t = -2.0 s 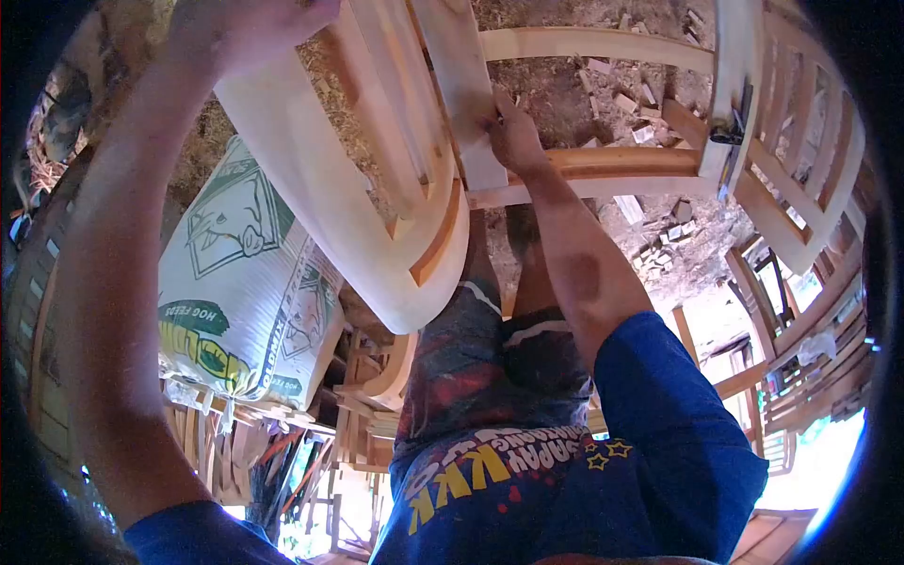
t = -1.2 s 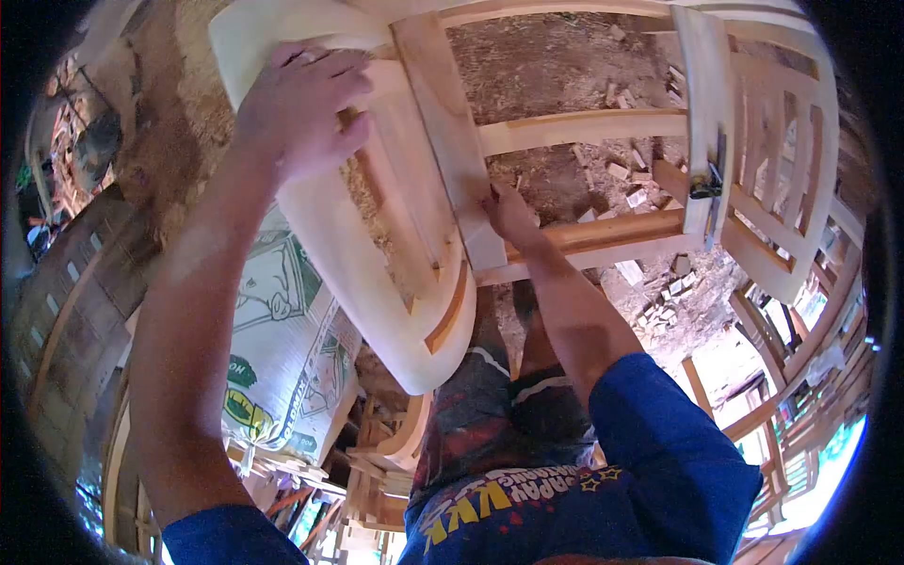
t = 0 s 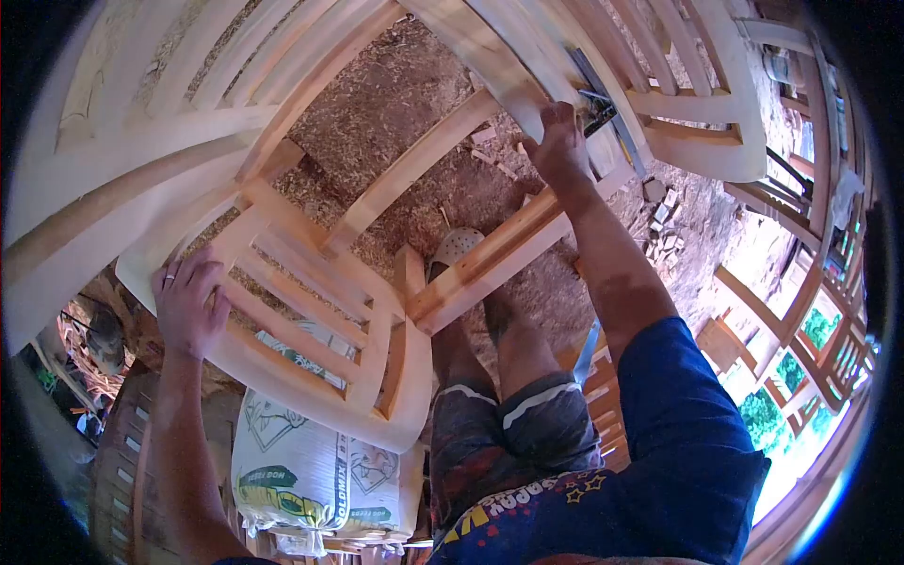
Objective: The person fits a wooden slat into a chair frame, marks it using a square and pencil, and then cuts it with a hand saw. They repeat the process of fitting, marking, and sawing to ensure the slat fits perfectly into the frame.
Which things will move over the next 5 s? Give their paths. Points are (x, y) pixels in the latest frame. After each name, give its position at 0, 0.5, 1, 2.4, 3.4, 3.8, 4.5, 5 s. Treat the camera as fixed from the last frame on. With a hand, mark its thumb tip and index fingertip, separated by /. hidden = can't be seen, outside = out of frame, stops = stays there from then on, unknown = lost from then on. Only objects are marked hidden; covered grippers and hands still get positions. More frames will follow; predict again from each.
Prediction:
short wooden slat: (494, 64) (499, 78) (525, 98) stops
long curved wooden slat: hidden hidden hidden hidden (639, 466) (639, 466) (639, 466) (581, 482)
left hand: (214, 292)/(213, 267) (212, 292)/(211, 265) (212, 291)/(209, 263) (491, 73)/(447, 39) (586, 351)/(577, 329) (620, 405)/(617, 375) (580, 444)/(580, 413) (617, 446)/(616, 420)
right hand: (527, 136)/(543, 101) (550, 186)/(577, 156) (572, 204)/(599, 175) (578, 193)/(590, 203) (564, 411)/(567, 399) (611, 464)/(611, 453) (570, 505)/(578, 502) (566, 509)/(573, 509)

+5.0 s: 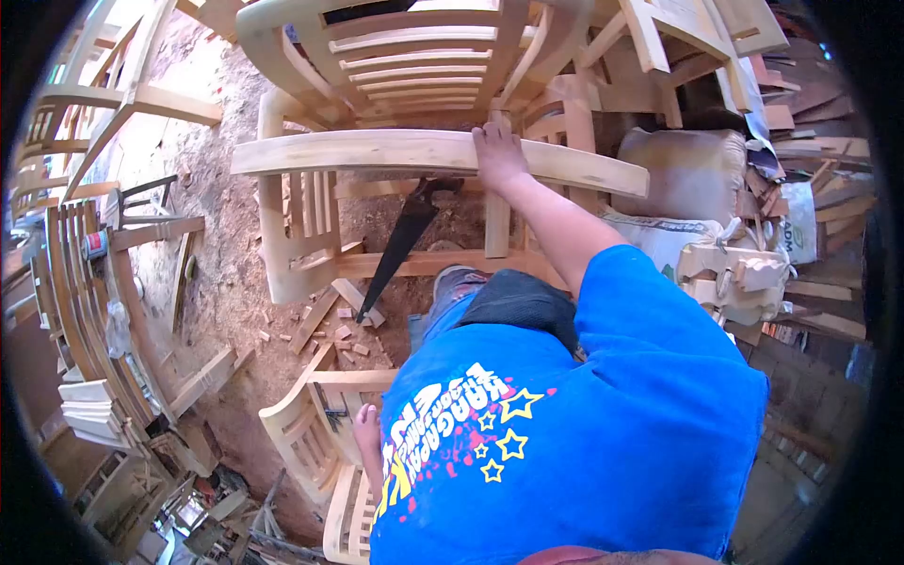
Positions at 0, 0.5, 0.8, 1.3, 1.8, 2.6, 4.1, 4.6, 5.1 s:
long curved wooden slat: (445, 148) (422, 126) (402, 165) (369, 293) (383, 374) (386, 392) (383, 384) (389, 395) (397, 430)
left hand: (372, 404)/(370, 401) (378, 369)/(372, 366) (385, 380)/(381, 378) (326, 379)/(334, 365) (371, 428)/(375, 421) (390, 428)/(392, 425) (368, 395)/(376, 397) (374, 411)/(380, 413) (389, 450)/(393, 455)
right hand: (487, 158)/(480, 132) (485, 151)/(479, 113) (478, 184)/(464, 143) (421, 260)/(378, 247) (391, 373)/(354, 368) (382, 379)/(365, 381) (376, 377)/(363, 380) (381, 388)/(369, 393) (398, 431)/(386, 433)

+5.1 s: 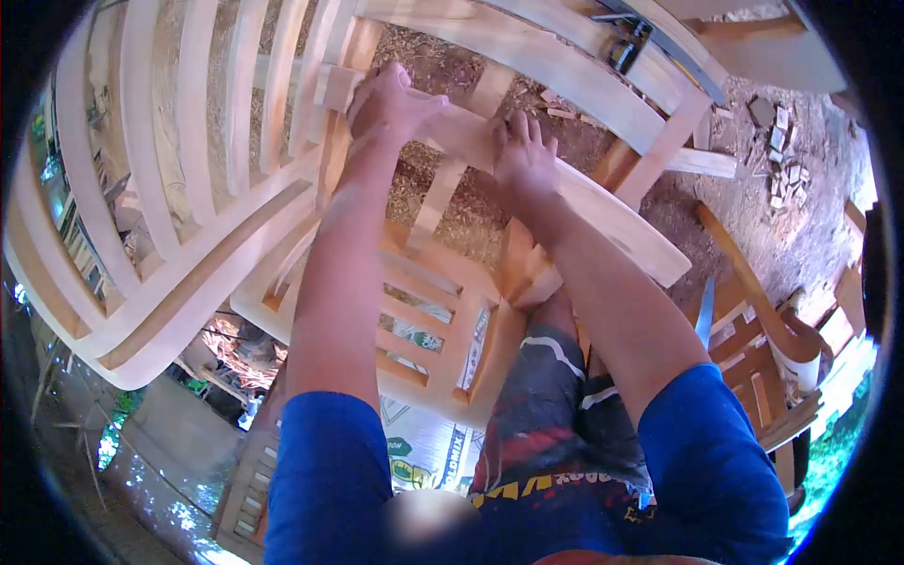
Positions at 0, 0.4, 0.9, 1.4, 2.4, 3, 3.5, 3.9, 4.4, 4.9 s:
long curved wooden slat: (480, 141) (418, 119) (441, 137) (437, 134) (459, 147) (488, 140) (470, 145) (448, 143) (561, 195) (566, 195)
left hand: (439, 101)/(406, 89) (355, 74)/(333, 64) (336, 74)/(333, 70) (357, 138)/(339, 100) (373, 134)/(349, 108) (508, 196)/(524, 157) (507, 187)/(527, 155) (509, 184)/(536, 157) (535, 170)/(546, 143) (536, 170)/(544, 148)
right hand: (493, 166)/(497, 123) (413, 124)/(414, 95) (381, 114)/(384, 89) (371, 118)/(374, 89) (602, 233)/(617, 208) (618, 248)/(624, 224) (614, 248)/(620, 226) (594, 236)/(601, 208) stops

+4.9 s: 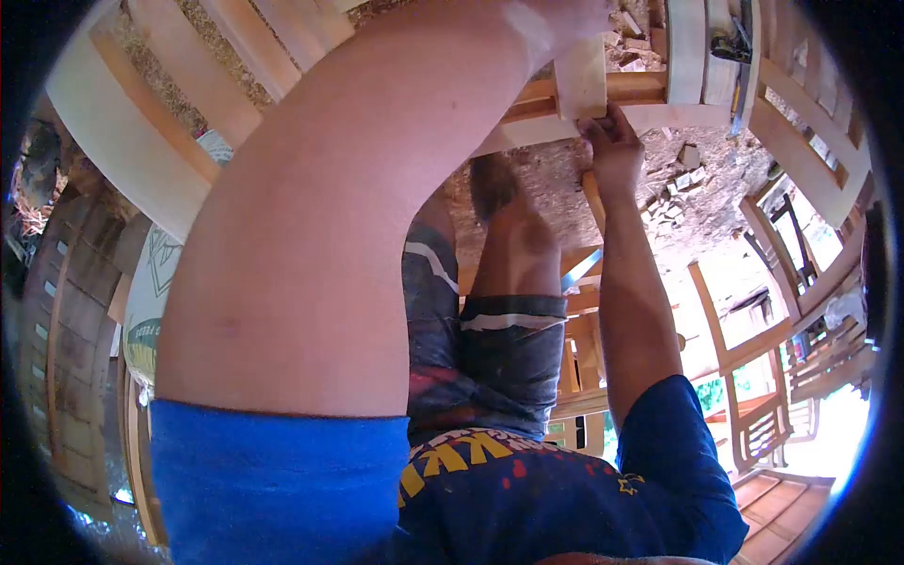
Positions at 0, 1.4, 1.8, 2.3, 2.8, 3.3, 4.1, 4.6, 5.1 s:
long curved wooden slat: (579, 71) outside outside outside (588, 30) (578, 42) (582, 59) (583, 50) (560, 26)
right hand: (583, 124)/(593, 105) (547, 79)/(582, 44) (547, 76)/(587, 43) (553, 92)/(595, 57) (593, 264)/(620, 233) (580, 270)/(607, 242) (585, 263)/(602, 247) (589, 254)/(605, 234) (587, 267)/(607, 248)

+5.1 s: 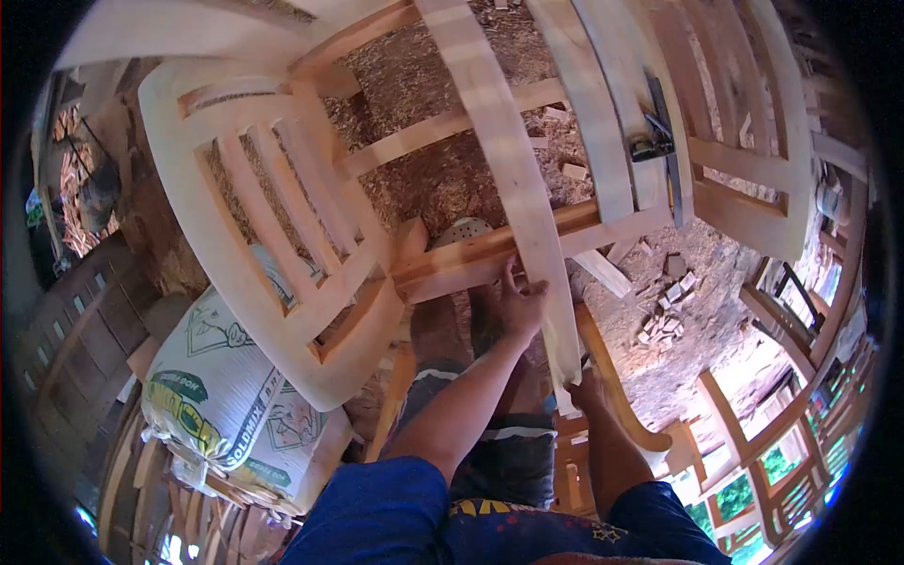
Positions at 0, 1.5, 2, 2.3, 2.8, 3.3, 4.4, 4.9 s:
long curved wooden slat: (517, 177) (530, 213) (497, 283) (543, 262) (751, 354) (678, 320) (525, 209) (487, 184)
left hand: (544, 285)/(513, 257) (512, 143)/(489, 140) (502, 235)/(507, 235) (608, 249)/(615, 270) (805, 330)/(764, 319) (694, 327)/(675, 288) (597, 107)/(559, 117) (606, 123)/(585, 120)
right hand: (564, 386)/(584, 368) (555, 343)/(554, 335) (508, 449)/(511, 443) (496, 452)/(495, 446) (513, 419)/(511, 409) (503, 421)/(503, 410) (585, 333)/(573, 330) (564, 331)/(557, 334)

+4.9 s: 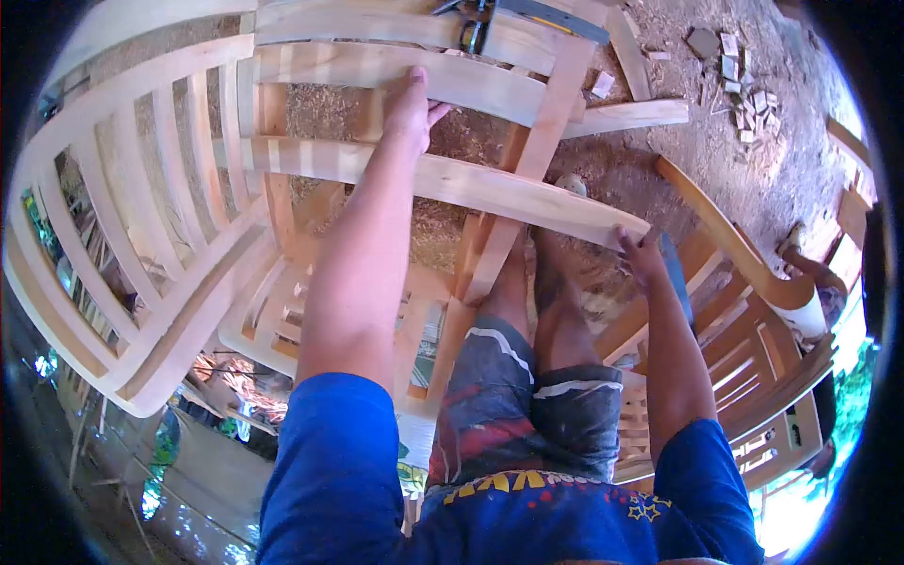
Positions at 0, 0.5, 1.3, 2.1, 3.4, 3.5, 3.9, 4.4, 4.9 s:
long curved wooden slat: (445, 179) (428, 180) (410, 183) (373, 165) (425, 189) (432, 194) (492, 189) (507, 190) (507, 190)
metal combination square: (492, 6) (492, 6) (492, 6) (492, 6) (492, 6) (492, 6) (492, 6) (481, 3) (405, 65)
left hand: (421, 66)/(422, 73) (372, 119)/(358, 121) (365, 127)/(362, 126) (362, 131)/(357, 132) (361, 132)/(359, 129) (360, 134)/(358, 129) (385, 93)/(357, 85) (492, 31)/(459, 27) (398, 102)/(387, 107)
right hand: (618, 231)/(623, 231) (499, 112)/(477, 112) (471, 76)/(459, 66) (285, 105)/(295, 93) (560, 170)/(563, 164) (593, 193)/(596, 185) (639, 246)/(644, 238) (623, 176)/(627, 161) (572, 44)/(572, 20)

